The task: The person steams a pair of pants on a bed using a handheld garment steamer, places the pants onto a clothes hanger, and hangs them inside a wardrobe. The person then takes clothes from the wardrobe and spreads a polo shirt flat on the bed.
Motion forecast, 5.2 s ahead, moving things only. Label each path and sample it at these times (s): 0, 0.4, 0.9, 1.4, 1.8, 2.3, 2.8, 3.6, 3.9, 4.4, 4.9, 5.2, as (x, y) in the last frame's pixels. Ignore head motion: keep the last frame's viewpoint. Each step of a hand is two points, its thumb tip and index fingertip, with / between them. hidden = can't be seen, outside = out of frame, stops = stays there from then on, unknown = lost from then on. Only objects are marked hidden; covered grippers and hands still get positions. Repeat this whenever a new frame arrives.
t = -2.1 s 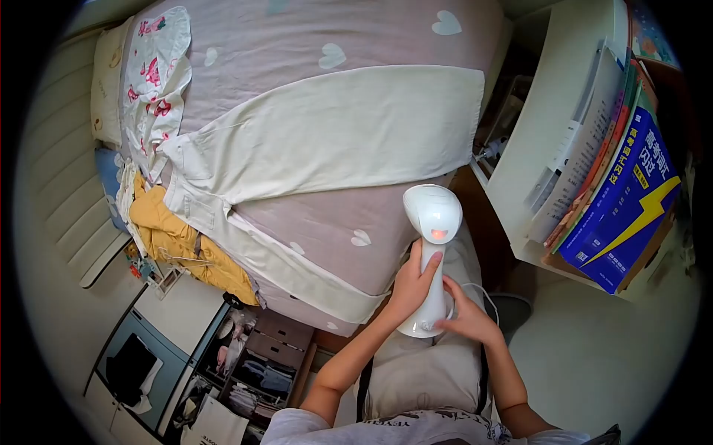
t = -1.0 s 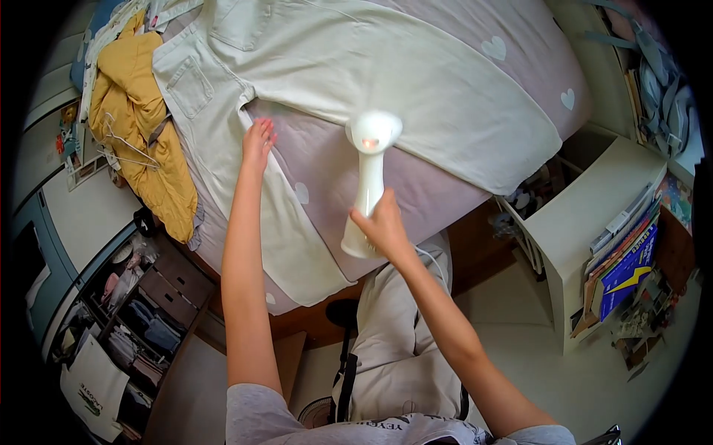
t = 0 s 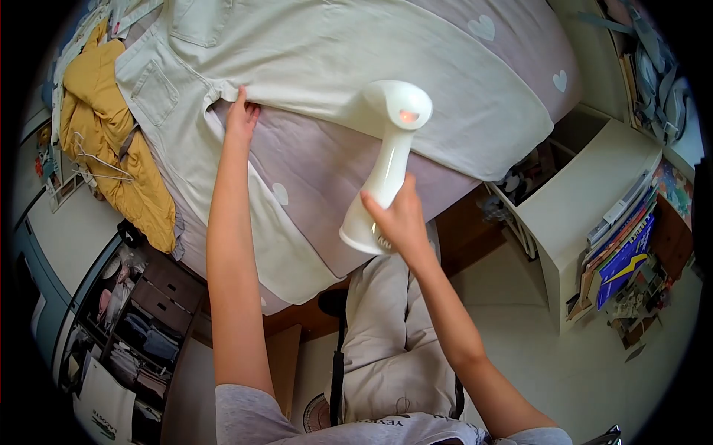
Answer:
white handheld garment steamer: (390, 162) (397, 221) (437, 238) (460, 245) (479, 257) (489, 202) (530, 148) (508, 202) (545, 163) (496, 212) (541, 159) (539, 181)
white pants: (278, 61) (287, 68) (302, 71) (320, 74) (331, 77) (329, 74) (322, 73) (324, 77) (319, 77) (298, 79) stops
left hand: (240, 86)/(244, 90) (287, 95)/(286, 100) (347, 120)/(346, 126) (357, 148)/(357, 149) (390, 136)/(385, 141) (397, 147)/(395, 151) (413, 146)/(409, 153) (459, 173)/(452, 176) (459, 172)/(451, 173) (366, 162)/(376, 175) (348, 161)/(352, 170) (347, 162)/(353, 169)
right hand: (368, 195)/(393, 179) (381, 257)/(403, 233) (422, 269)/(440, 246) (447, 269)/(465, 254) (461, 280)/(477, 265) (475, 230)/(492, 214) (517, 164)/(526, 160) (494, 219)/(504, 209) (532, 170)/(535, 169) (483, 237)/(498, 219) (524, 164)/(530, 166) (525, 190)/(528, 182)

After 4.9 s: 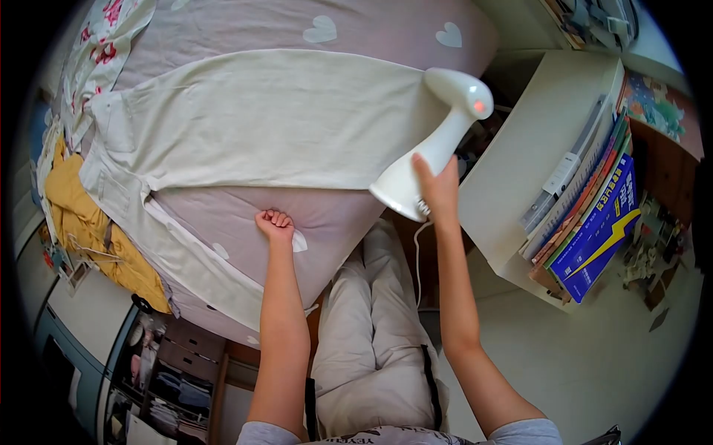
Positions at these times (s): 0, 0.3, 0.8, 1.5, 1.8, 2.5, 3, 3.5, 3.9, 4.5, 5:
white handheld garment steamer: (443, 140) (407, 174) (411, 260) (436, 283) (421, 279) (377, 270) (378, 276) (468, 355) (563, 365) hidden hidden
white pants: (221, 142) (221, 142) (221, 142) (213, 141) (205, 144) (200, 145) (202, 145) (205, 138) (204, 144) (172, 136) (172, 136)
left hand: (264, 208)/(268, 215) (265, 209)/(269, 214) (264, 208)/(269, 214) (340, 179)/(342, 181) (263, 157)/(268, 156) (265, 149)/(265, 147) (268, 155)/(269, 156) (370, 212)/(368, 216) (404, 214)/(404, 216) (482, 355)/(485, 332) (454, 375)/(456, 353)
right hand: (416, 157)/(436, 153) (430, 186)/(441, 172) (408, 287)/(422, 263) (414, 307)/(439, 282) (403, 304)/(427, 280) (416, 286)/(422, 253) (415, 281)/(422, 248) (451, 378)/(466, 345) (518, 385)/(542, 346) (568, 301)/(582, 274) (608, 291)/(618, 262)

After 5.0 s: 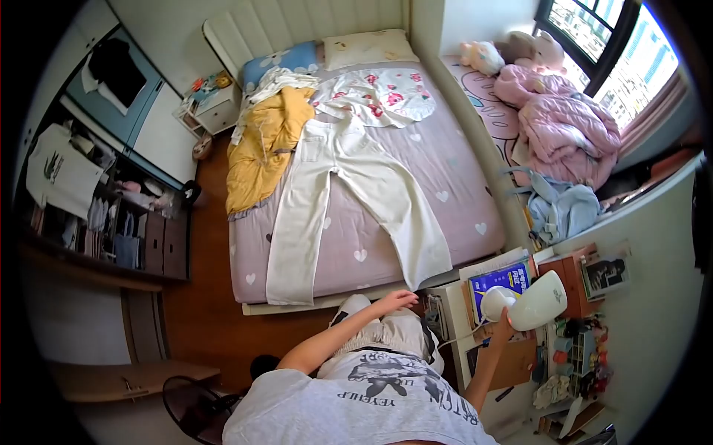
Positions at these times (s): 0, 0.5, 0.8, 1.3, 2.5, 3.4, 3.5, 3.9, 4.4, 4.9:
white handheld garment steamer: (520, 309) (489, 304) (483, 301) (489, 299) (376, 182) (376, 182) (376, 182) hidden hidden hidden
white pants: (345, 172) (345, 172) (345, 172) (345, 172) (347, 188) (326, 227) (343, 234) (281, 279) (199, 318) (126, 283)
left hand: (414, 297)/(416, 299) (337, 281)/(344, 283) (317, 275)/(322, 278) (291, 281)/(294, 285) (273, 273)/(277, 274) (283, 237)/(296, 230) (290, 240)/(292, 231) (219, 290)/(221, 290) (119, 340)/(123, 338) (57, 334)/(61, 329)
right hand: (503, 309)/(513, 306) (511, 307)/(514, 308) (515, 310)/(528, 305) (524, 313)/(532, 311) (426, 221)/(431, 228) (364, 208)/(357, 197) (362, 229)/(352, 219) (303, 243)/(303, 244) (153, 317)/(133, 307) (50, 263)/(46, 252)

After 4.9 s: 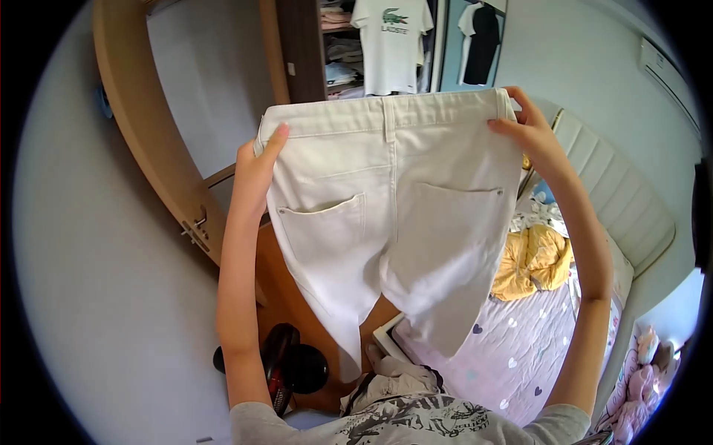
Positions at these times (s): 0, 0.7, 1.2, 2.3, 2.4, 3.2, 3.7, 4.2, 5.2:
white pants: (390, 222) (366, 150) (366, 118) (456, 117) (462, 117) (504, 111) (549, 109) (546, 127) (528, 128)
left hand: (286, 123)/(294, 131) (344, 99)/(349, 101) (363, 90)/(363, 75) unknown
right hand: (493, 122)/(491, 99) (381, 106)/(389, 100) (380, 88)/(373, 68) unknown

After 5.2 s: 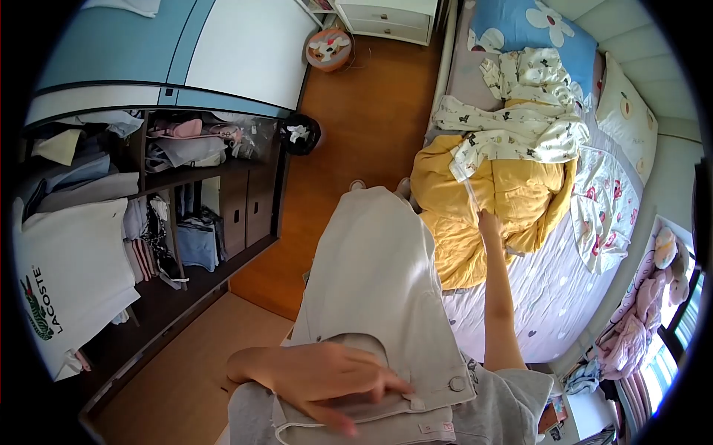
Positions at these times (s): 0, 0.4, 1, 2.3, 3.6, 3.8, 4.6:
white pants: (373, 295) (300, 309) (260, 324) (171, 280) (156, 209) (168, 229) (205, 140)
white wire clothes hanger: (475, 206) (457, 221) (391, 200) (47, 217) (92, 254) (152, 233) (253, 191)
left hand: (355, 432)/(405, 393) (220, 398)/(269, 394) (224, 371)/(242, 374) (152, 283)/(202, 212) (127, 203)/(148, 147) (117, 193)/(146, 125) (114, 13)/outside
right hand: (476, 213)/(482, 218) (470, 212)/(467, 209) (433, 302)/(466, 216) (182, 309)/(160, 300) (153, 282)/(112, 255) (208, 276)/(162, 245) (297, 244)/(312, 238)

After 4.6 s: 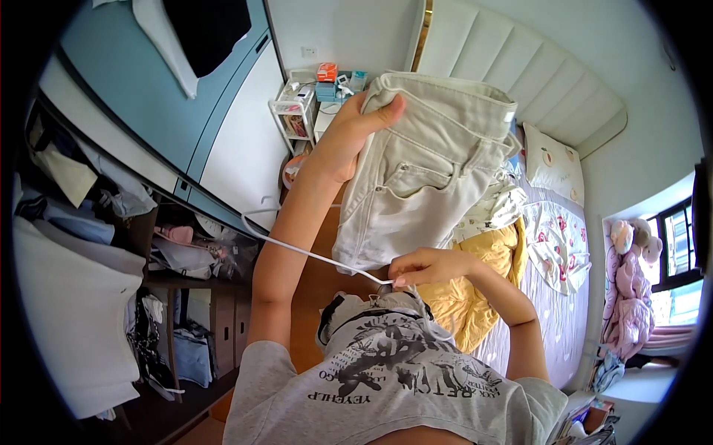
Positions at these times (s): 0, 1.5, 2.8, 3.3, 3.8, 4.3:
white pants: (418, 184) (416, 236) (492, 234) (437, 253) (405, 225) (400, 264)
white wire clothes hanger: (351, 256) (431, 173) (510, 174) (452, 210) (417, 192) (396, 211)
left hand: (399, 96)/(401, 94) (377, 255)/(369, 233) (466, 282)/(474, 269) (429, 214)/(433, 214) (363, 192)/(347, 199) (344, 211)/(337, 216)
right hand: (398, 284)/(397, 286) (551, 137)/(520, 139) (629, 161)/(613, 156) (516, 211)/(506, 210) (493, 173)/(479, 173) (399, 199)/(396, 183)

